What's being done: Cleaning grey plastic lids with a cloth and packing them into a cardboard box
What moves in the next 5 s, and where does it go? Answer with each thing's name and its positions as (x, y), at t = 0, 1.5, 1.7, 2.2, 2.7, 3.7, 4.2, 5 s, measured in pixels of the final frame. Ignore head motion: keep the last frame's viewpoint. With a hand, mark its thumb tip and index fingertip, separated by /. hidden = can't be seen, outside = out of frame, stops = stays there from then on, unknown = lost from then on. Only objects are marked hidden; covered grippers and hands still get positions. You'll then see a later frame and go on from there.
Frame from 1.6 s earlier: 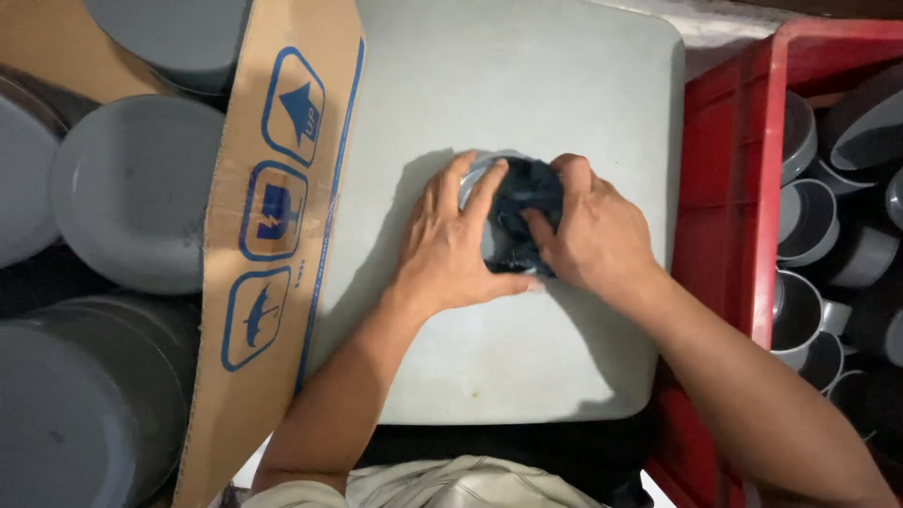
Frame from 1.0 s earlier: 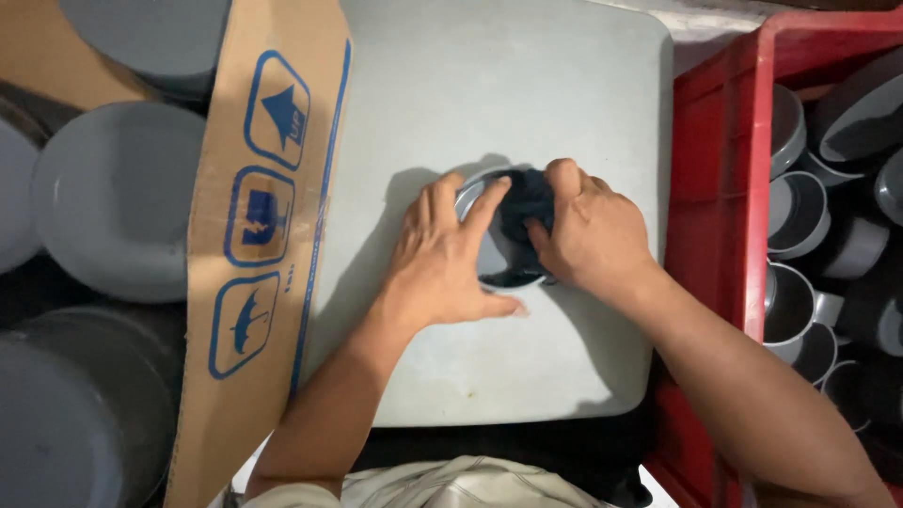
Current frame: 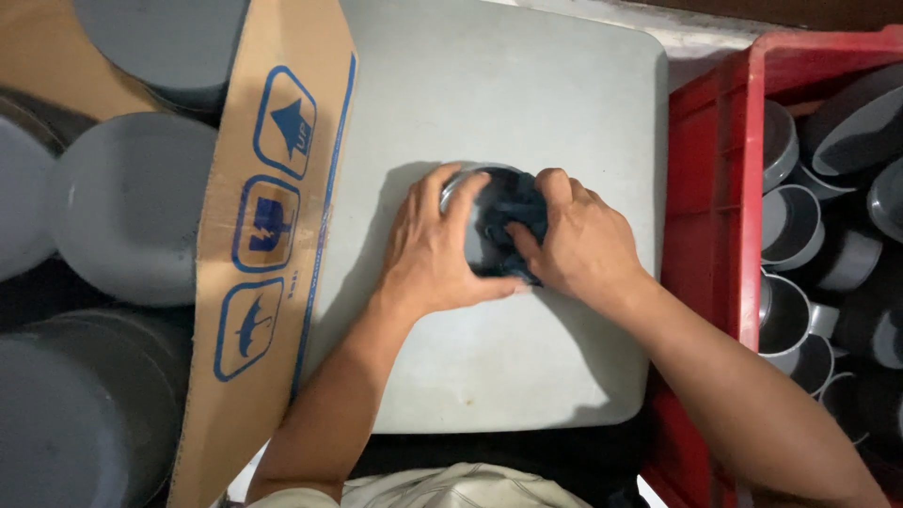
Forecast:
dark blue cloth: (514, 220) (519, 228) (514, 226) (512, 227) (516, 223) (514, 225) (533, 208) (565, 198)
grey round plastic lid: (494, 223) (504, 239) (500, 231) (501, 231) (503, 227) (503, 228) (480, 202) (482, 198)
left hand: (514, 289)/(487, 173) (509, 317)/(510, 188) (510, 307)/(501, 180) (515, 306)/(499, 182) (522, 302)/(497, 180) (517, 299)/(498, 176) (497, 272)/(471, 160) (493, 237)/(438, 157)
right hand: (523, 239)/(544, 195) (530, 242)/(529, 193) (528, 241)/(534, 194) (526, 246)/(535, 199) (532, 238)/(530, 193) (518, 245)/(528, 210) (534, 207)/(543, 179) (579, 209)/(584, 180)

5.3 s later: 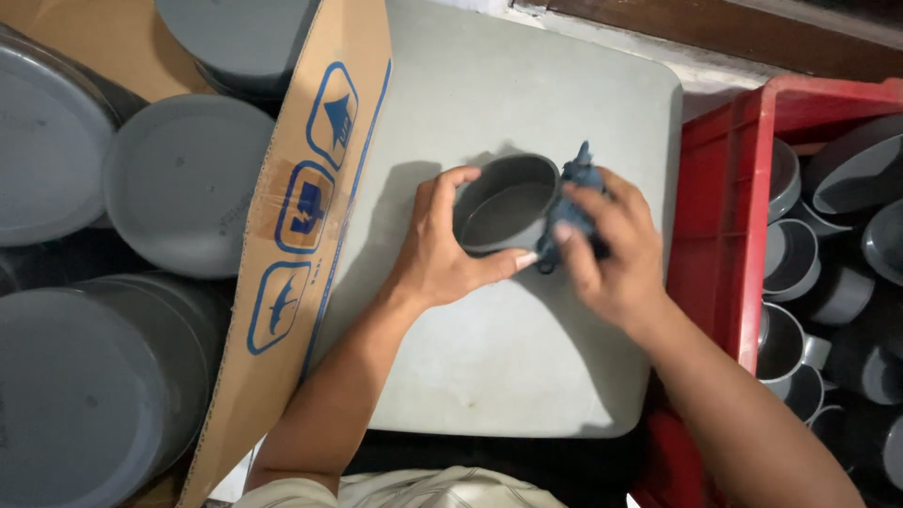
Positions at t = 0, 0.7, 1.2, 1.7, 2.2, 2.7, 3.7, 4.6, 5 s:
dark blue cloth: (576, 206) (571, 213) (580, 196) (563, 218) (561, 236) (559, 262) (576, 207) stops
grey round plastic lid: (506, 206) (504, 210) (503, 221) (495, 221) (491, 213) (508, 217) (504, 214) (518, 203) (515, 190)
left hand: (525, 264)/(478, 170) (515, 266)/(472, 183) (518, 249)/(456, 165) (517, 242)/(490, 194) (482, 205)/(451, 172) (477, 186)/(454, 171) (485, 192)/(452, 181) (509, 219)/(472, 156) (511, 206)/(468, 143)
right hand: (566, 229)/(569, 188) (527, 274)/(516, 243) (573, 241)/(580, 186) (534, 267)/(535, 222) (553, 255)/(558, 192) (515, 274)/(545, 164) (512, 291)/(516, 182) (522, 282)/(538, 173) (524, 269)/(535, 163)

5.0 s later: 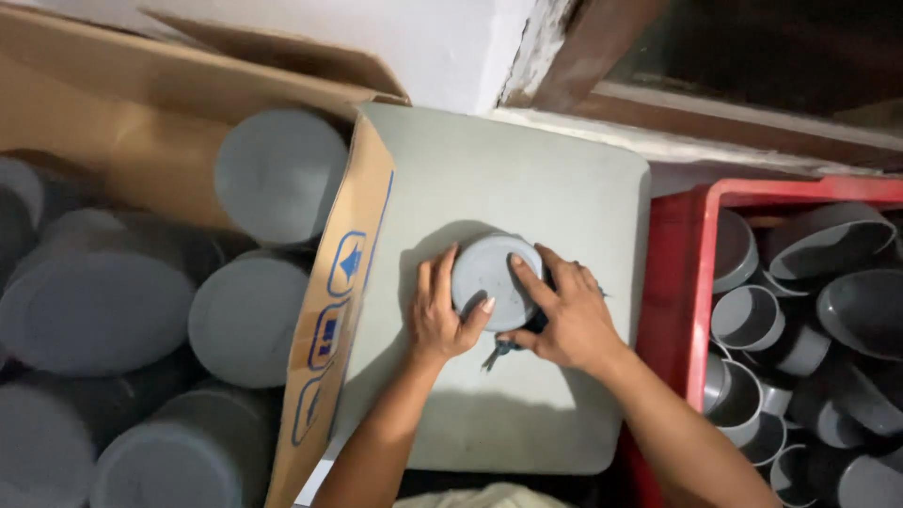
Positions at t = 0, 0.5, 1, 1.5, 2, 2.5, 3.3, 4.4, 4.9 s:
grey round plastic lid: (497, 282) (494, 292) (510, 325) (281, 352) outside outside (38, 101) (150, 133) (115, 127)
left hand: (491, 304)/(457, 248) (487, 303)/(456, 255) (501, 346)/(451, 282) (278, 408)/(134, 286) outside outside outside/(26, 83) (116, 110)/(140, 150) (103, 163)/(123, 152)
right hand: (508, 339)/(513, 258) (509, 345)/(510, 270) (517, 393)/(528, 301) (343, 456)/(298, 290) outside outside (19, 142)/(72, 80) (201, 180)/(196, 184) (99, 146)/(158, 129)

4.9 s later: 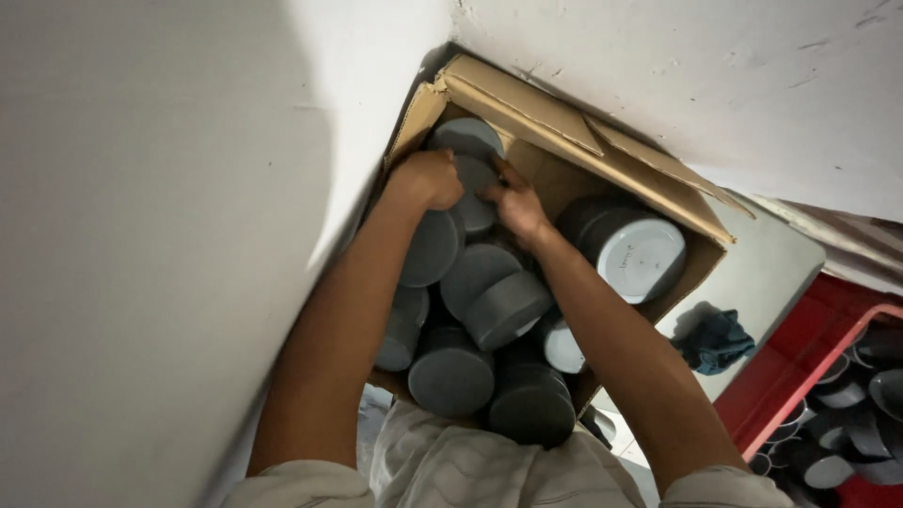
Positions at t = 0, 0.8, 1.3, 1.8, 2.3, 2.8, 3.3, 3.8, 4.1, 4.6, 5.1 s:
grey round plastic lid: (466, 152) (465, 152) (462, 153) (470, 155) (469, 167) (467, 163) (476, 160) (486, 145) (477, 141) hidden hidden
grey round plastic lid: (429, 247) (429, 247) (420, 253) (418, 263) (422, 257) (422, 255) (429, 236) (449, 197) (454, 186) (457, 189) (484, 165)
left hand: (459, 186)/(446, 159) (455, 184)/(431, 134) (480, 233)/(442, 182) (461, 291)/(448, 215) (475, 276)/(451, 195) (476, 275)/(458, 192) (492, 250)/(458, 166) (503, 210)/(465, 129) (474, 199)/(451, 171) (443, 240)/(422, 200) (421, 258)/(424, 194)
right hand: (478, 186)/(489, 156) (484, 170)/(513, 137) (470, 188)/(514, 146) (498, 186)/(521, 143) (482, 190)/(501, 145) (490, 182)/(515, 144) (493, 183)/(519, 141) (504, 164)/(507, 144) (495, 176)/(508, 138) (482, 180)/(509, 134) (517, 155)/(528, 149)

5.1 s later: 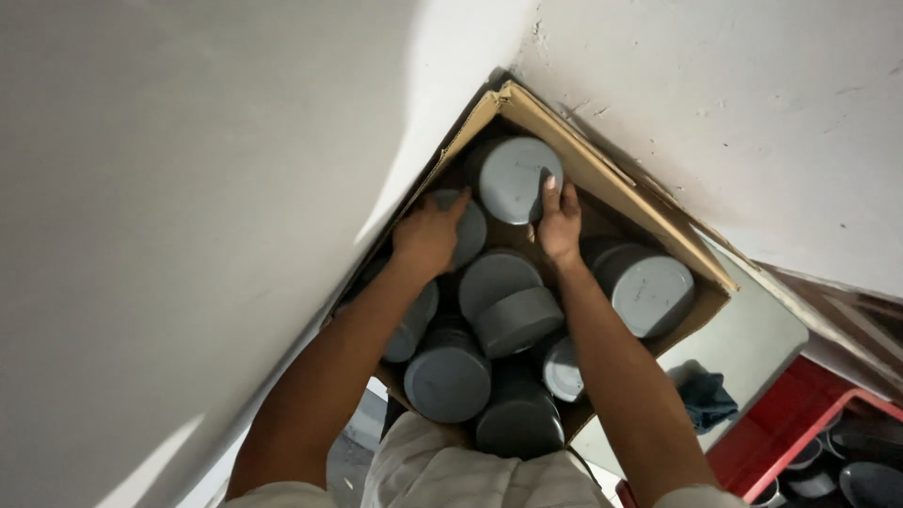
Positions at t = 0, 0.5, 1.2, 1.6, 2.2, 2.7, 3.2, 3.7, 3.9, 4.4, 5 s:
grey round plastic lid: (521, 179) (499, 172) (503, 170) (503, 170) (503, 170) (503, 170) (503, 170) hidden hidden hidden hidden
grey round plastic lid: (518, 320) (518, 320) (515, 321) (507, 305) (519, 318) (522, 313) (510, 198) (501, 170) stops
grey round plastic lid: (497, 279) (497, 279) (497, 279) (497, 279) (497, 279) (497, 279) (497, 279) (497, 279) (497, 279) (509, 330) (513, 339)
left hand: (448, 251)/(463, 192) (446, 246)/(467, 216) (455, 221)/(455, 194) (486, 272)/(485, 249) (518, 336)/(485, 274) (510, 315)/(484, 271) (497, 204)/(465, 169) (503, 217)/(471, 165) (506, 245)/(482, 194) (498, 338)/(474, 276) (487, 364)/(471, 300)
right hand: (551, 178)/(559, 179) (502, 182)/(546, 165) (517, 341)/(510, 256) (502, 282)/(516, 251) (523, 314)/(547, 281) (532, 312)/(555, 287) (539, 204)/(559, 181) (517, 198)/(552, 163) (518, 234)/(544, 200) (517, 352)/(525, 282) (520, 349)/(533, 282)

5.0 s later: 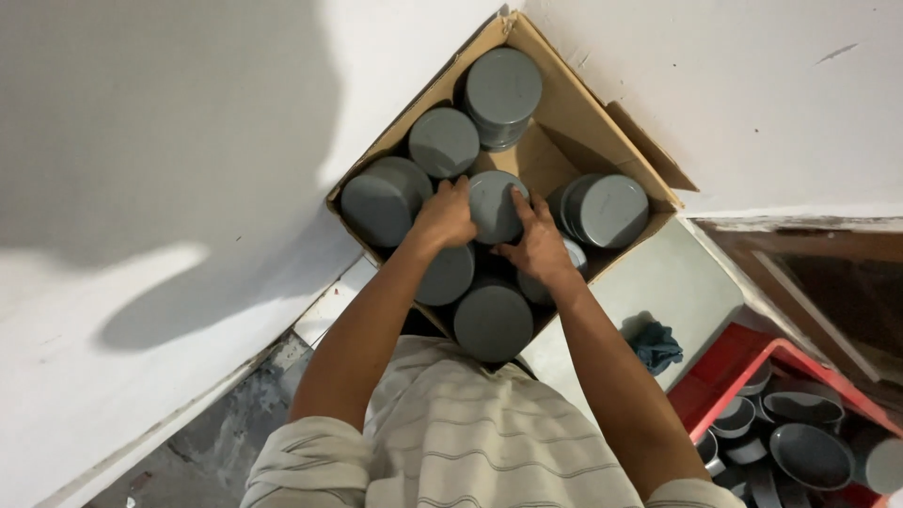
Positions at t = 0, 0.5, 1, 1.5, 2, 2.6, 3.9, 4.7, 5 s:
grey round plastic lid: (495, 206) (513, 142) (455, 113) (450, 131) stops
grey round plastic lid: (377, 207) (377, 207) (377, 207) (377, 207) (390, 194) (393, 193) (375, 195) stops
left hand: (471, 229)/(462, 181) (504, 167)/(483, 117) (442, 134)/(426, 88) (426, 149)/(423, 116) (402, 217)/(382, 154) (396, 202)/(374, 167) (396, 222)/(367, 169) (478, 215)/(480, 183) (486, 225)/(489, 193)
right hand: (497, 247)/(514, 186) (506, 200)/(538, 138) (453, 177)/(477, 116) (448, 184)/(476, 129) (441, 182)/(466, 132) (425, 187)/(432, 178) (402, 194)/(419, 176) (488, 208)/(495, 194) (494, 216)/(497, 199)

